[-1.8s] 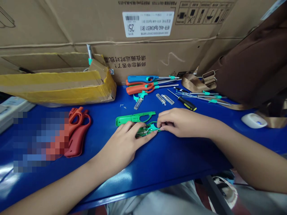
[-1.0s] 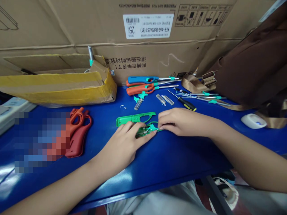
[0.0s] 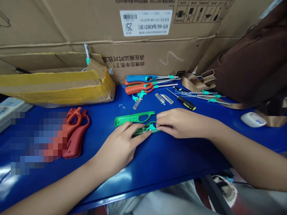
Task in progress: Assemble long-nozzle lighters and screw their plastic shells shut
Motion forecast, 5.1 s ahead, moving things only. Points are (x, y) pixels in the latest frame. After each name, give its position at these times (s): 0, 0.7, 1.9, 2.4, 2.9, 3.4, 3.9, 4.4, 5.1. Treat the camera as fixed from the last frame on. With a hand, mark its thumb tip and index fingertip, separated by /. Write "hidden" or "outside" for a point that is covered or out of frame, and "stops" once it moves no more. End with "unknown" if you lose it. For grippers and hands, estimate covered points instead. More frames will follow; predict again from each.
green lighter shell cover half: (134, 118) (134, 118) (134, 118) (134, 118) (134, 118) (134, 118) (133, 119) (144, 112) (144, 126)
left hand: (135, 139)/(152, 132) (137, 138)/(151, 131) (138, 140)/(155, 133) (137, 141)/(157, 133) (137, 141)/(156, 134) (136, 141)/(155, 134) (135, 138)/(152, 132) (137, 138)/(153, 132) (142, 134)/(142, 121)
right hand: (159, 128)/(160, 133) (161, 127)/(162, 134) (163, 127)/(162, 134) (164, 128)/(162, 133) (162, 132)/(160, 131) (160, 132)/(161, 131) (155, 125)/(150, 124) (155, 116)/(157, 116) (157, 115)/(152, 116)

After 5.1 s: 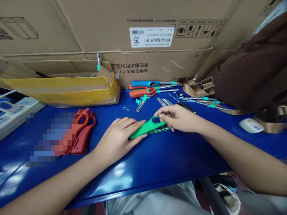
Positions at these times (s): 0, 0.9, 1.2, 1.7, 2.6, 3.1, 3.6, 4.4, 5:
green lighter shell cover half: (146, 127) (151, 127) (150, 124) (149, 128) (139, 117) (135, 118) stops
left hand: (144, 135)/(145, 122) (141, 131)/(144, 129) (138, 129)/(143, 124) (144, 134)/(145, 125) (137, 127)/(143, 120) (143, 138)/(153, 133) (140, 138)/(153, 133) (139, 139)/(154, 135) (141, 139)/(153, 133)
right hand: (159, 118)/(154, 118) (158, 134)/(155, 124) (159, 131)/(155, 123) (159, 130)/(154, 125) (165, 128)/(167, 132) (163, 127)/(163, 132) (163, 128)/(165, 133) (162, 132)/(164, 135) (163, 132)/(163, 137)

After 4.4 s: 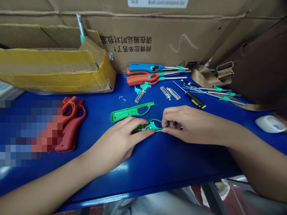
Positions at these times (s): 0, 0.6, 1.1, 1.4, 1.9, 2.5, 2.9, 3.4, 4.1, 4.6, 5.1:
green lighter body with long nozzle: (151, 125) (151, 125) (151, 126) (151, 127) (151, 126) (153, 130) (141, 138) (152, 133) (150, 132) stops
clear fuel tank: hidden hidden hidden hidden hidden (140, 134) (142, 131) (167, 102) (158, 112) (133, 137) (136, 131)
left hand: (136, 136)/(154, 132) (139, 135)/(153, 130) (143, 134)/(151, 132) (142, 134)/(152, 133) (141, 135)/(150, 131) (147, 138)/(151, 126) (155, 146)/(150, 124) (147, 138)/(154, 138) (146, 138)/(155, 134) (147, 138)/(150, 128) (147, 127)/(149, 127)
right hand: (165, 129)/(167, 132) (165, 129)/(165, 134) (162, 129)/(164, 132) (160, 130)/(162, 129) (158, 131)/(160, 130) (155, 137)/(150, 125) (151, 136)/(151, 136) (154, 120)/(160, 118) (153, 129)/(150, 123) (155, 128)/(148, 128) (163, 133)/(159, 136)

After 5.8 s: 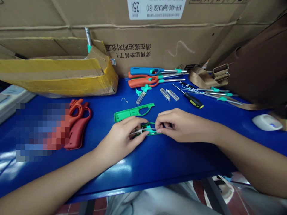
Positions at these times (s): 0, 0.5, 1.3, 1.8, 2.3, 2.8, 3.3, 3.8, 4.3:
left hand: (147, 133)/(149, 125) (149, 134)/(150, 127) (149, 133)/(150, 128) (149, 132)/(150, 128) (146, 131)/(147, 132) (144, 133)/(147, 134) (143, 132)/(146, 133) (142, 132)/(143, 133) (142, 131)/(142, 129)
right hand: (163, 129)/(160, 134) (160, 131)/(159, 134) (158, 130)/(158, 134) (157, 131)/(159, 135) (158, 131)/(157, 134) (158, 132)/(159, 136) (158, 131)/(158, 134) (160, 130)/(160, 134) (165, 127)/(167, 130)

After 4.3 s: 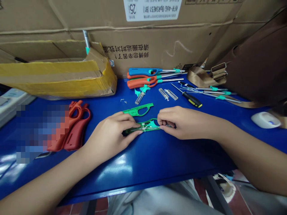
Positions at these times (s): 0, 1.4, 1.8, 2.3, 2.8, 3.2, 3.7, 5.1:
left hand: (141, 132)/(141, 129) (141, 135)/(151, 131) (140, 133)/(149, 130) (142, 135)/(149, 132) (143, 136)/(152, 132) stops
right hand: (164, 126)/(166, 130) (160, 126)/(159, 130) (160, 125)/(158, 130) (161, 125)/(158, 130) (158, 127)/(159, 130) (155, 128)/(159, 130) (157, 127)/(160, 131) (160, 128)/(159, 132)

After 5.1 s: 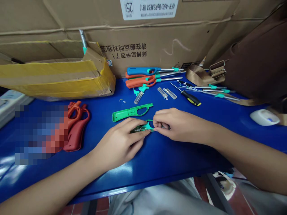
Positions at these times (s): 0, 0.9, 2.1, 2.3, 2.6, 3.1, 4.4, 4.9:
green lighter shell cover half: (132, 112) (132, 112) (132, 112) (132, 112) (132, 112) (132, 112) (142, 110) (141, 112)
left hand: (143, 137)/(152, 132) (144, 136)/(149, 130) (141, 135)/(145, 121) (139, 134)/(142, 120) (141, 133)/(139, 123) (143, 133)/(141, 122) (145, 132)/(146, 115) (135, 122)/(137, 107)
right hand: (159, 127)/(158, 131) (154, 133)/(157, 131) (175, 100)/(175, 92) (172, 98)/(174, 91) (181, 89)/(180, 83) (171, 95)/(168, 85) (161, 108)/(159, 110) (158, 102)/(161, 104)

